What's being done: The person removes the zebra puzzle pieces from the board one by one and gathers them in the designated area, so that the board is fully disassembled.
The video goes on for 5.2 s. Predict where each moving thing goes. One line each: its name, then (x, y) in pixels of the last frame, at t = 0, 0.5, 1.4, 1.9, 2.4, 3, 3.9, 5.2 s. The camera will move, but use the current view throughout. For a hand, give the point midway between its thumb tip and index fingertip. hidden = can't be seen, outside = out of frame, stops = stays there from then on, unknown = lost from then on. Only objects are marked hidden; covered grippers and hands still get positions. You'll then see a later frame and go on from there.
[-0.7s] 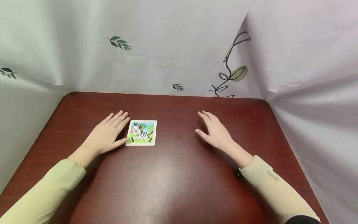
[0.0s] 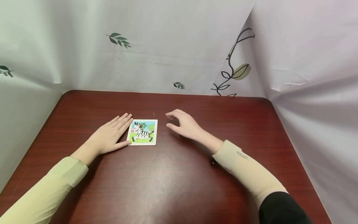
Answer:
blue corner puzzle piece with zebra ear: (137, 125) (137, 125) (137, 125) (137, 125) (137, 124) (136, 123) (163, 116) (169, 119)
right hand: (163, 120) (144, 121) (133, 124) (133, 124) (132, 121) (132, 120) (161, 112) (167, 117)

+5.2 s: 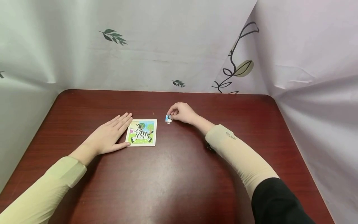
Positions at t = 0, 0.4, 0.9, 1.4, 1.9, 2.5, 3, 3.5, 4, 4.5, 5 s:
right hand: (166, 116) (166, 117) (162, 115) (147, 118) (135, 124) (134, 126) (135, 126) (135, 125) (135, 126) (135, 126) (134, 122)

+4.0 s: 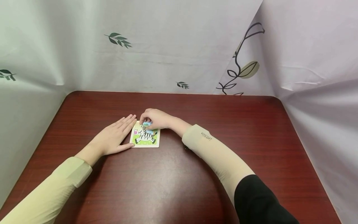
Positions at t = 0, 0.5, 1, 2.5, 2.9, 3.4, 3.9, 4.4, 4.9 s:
puzzle piece with dark green tree: (147, 124) (147, 125) (145, 125) (186, 119) (189, 119) stops
right hand: (139, 127) (139, 127) (138, 123) (183, 117) (185, 117) (185, 117) (185, 117) (169, 117) (154, 122)

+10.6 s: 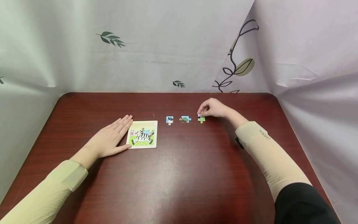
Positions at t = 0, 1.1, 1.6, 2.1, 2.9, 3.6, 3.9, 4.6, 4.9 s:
right hand: (198, 116) (195, 113) (175, 114) (150, 124) (134, 130) (130, 134) stops

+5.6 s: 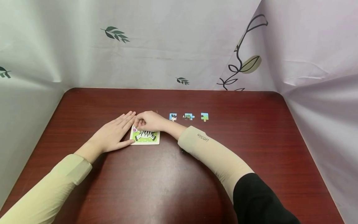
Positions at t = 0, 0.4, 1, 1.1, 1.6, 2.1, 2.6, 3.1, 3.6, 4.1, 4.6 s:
puzzle piece with pink zebra muzzle: (137, 130) (137, 129) (141, 125) (144, 125) (168, 123) (174, 128) (175, 129) (174, 129) (174, 131) (174, 131) hidden
right hand: (133, 128) (134, 127) (138, 124) (143, 123) (164, 121) (171, 127) (172, 127) (171, 126) (156, 126) (145, 128) (143, 131)

